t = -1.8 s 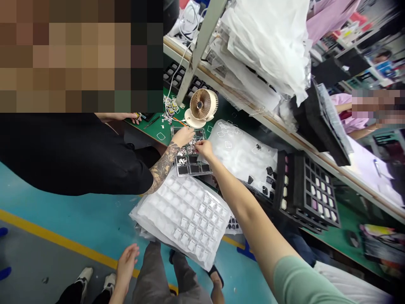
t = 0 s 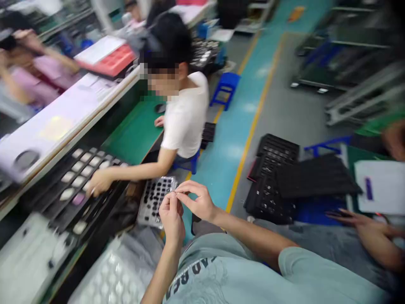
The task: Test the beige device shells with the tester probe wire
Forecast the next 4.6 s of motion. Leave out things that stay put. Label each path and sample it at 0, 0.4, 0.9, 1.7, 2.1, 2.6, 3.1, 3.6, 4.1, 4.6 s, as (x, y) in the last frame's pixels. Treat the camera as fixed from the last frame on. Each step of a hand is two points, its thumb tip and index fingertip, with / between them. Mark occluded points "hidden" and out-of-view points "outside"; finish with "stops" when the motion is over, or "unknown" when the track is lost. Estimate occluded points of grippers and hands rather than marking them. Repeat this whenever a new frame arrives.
small metal pin: (175, 193) (272, 103) (254, 42) outside (213, 19) (211, 26) (214, 24) (212, 25) stops
left hand: (176, 191)/(178, 202) (230, 125)/(230, 121) (244, 56)/(243, 52) (221, 27)/(221, 30) (202, 34)/(202, 35) (201, 33)/(200, 33) (202, 37)/(200, 37) (202, 37)/(201, 36) (203, 36)/(202, 35) (201, 45)/(196, 43)
right hand: (176, 193)/(174, 194) (275, 99)/(270, 105) unknown

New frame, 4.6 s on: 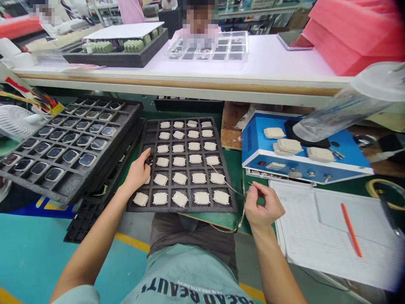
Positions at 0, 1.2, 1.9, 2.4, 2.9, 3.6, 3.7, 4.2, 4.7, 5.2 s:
tester probe wire: (237, 192) (237, 192) (237, 192) (237, 192) (237, 192) (260, 189) (264, 189) (265, 185) stops
beige device shell: (290, 145) (209, 166) (195, 181) (200, 187) (197, 182) (190, 173) (193, 168) (199, 170) stops
small metal pin: (251, 183) (245, 179) (205, 183) (210, 183) hidden hidden hidden hidden hidden hidden
left hand: (147, 164)/(151, 149) (225, 171)/(217, 161) (198, 179)/(197, 173) (204, 187)/(204, 181) (208, 186)/(204, 180) (191, 173)/(189, 166) (196, 171)/(191, 162) (202, 173)/(198, 163) stops
right hand: (254, 188)/(253, 185) (251, 184)/(246, 181) (209, 186)/(204, 185) (207, 191)/(210, 186) (276, 199)/(285, 202) (215, 169)/(214, 168) (219, 166)/(216, 166) (219, 169)/(216, 168) stops

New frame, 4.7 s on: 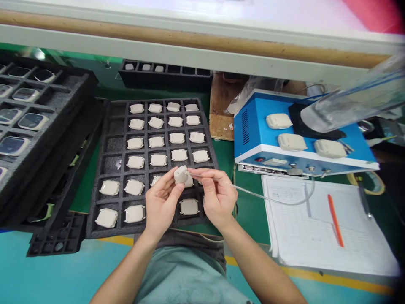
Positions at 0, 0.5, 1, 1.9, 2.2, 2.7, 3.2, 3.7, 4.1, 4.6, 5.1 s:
tester probe wire: (266, 198) (265, 198) (270, 194) (266, 188) (265, 187) (265, 187) (265, 187) (283, 213) (273, 219) (271, 222) (268, 209)
beige device shell: (181, 175) (182, 175) (181, 173) (179, 169) (179, 169) (180, 168) (179, 169) (177, 176) (114, 145) (112, 141) (112, 141)
left hand: (185, 183)/(178, 167) (186, 183)/(179, 168) (185, 182)/(178, 167) (184, 177)/(174, 163) (185, 176)/(175, 162) (185, 176)/(174, 162) (185, 176)/(174, 162) (168, 174)/(167, 160) (108, 139)/(118, 137) (115, 167)/(119, 165) (153, 173)/(157, 172)
right hand: (204, 179)/(201, 177) (204, 178)/(200, 176) (205, 176)/(200, 176) (206, 171)/(197, 168) (206, 170)/(197, 168) (205, 170)/(197, 168) (205, 170)/(197, 168) (219, 177)/(211, 176) (216, 176)/(208, 173) (207, 176)/(203, 173) (190, 181)/(188, 176)

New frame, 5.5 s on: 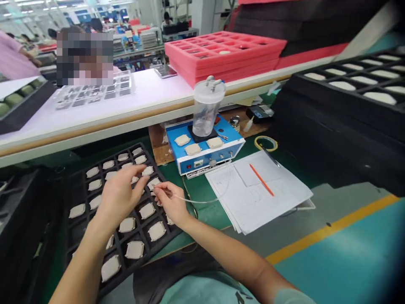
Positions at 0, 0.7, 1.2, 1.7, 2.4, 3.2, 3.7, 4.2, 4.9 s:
tester probe wire: (202, 202) (207, 206) (196, 209) (196, 209) (191, 206) (190, 206) (187, 201) stops
beige device shell: (193, 149) (134, 179) (137, 207) (143, 208) (141, 212) (140, 205) (145, 203) stops
left hand: (153, 176)/(152, 169) (151, 181)/(138, 172) (135, 205)/(134, 202) (145, 209)/(138, 202) (138, 208)/(143, 204) (141, 207)/(138, 200) (147, 208)/(143, 200) stops
right hand: (153, 189)/(153, 191) (157, 188)/(159, 187) (147, 206)/(150, 203) (149, 204)/(152, 202) (143, 212)/(149, 203) (157, 199)/(152, 197) stops

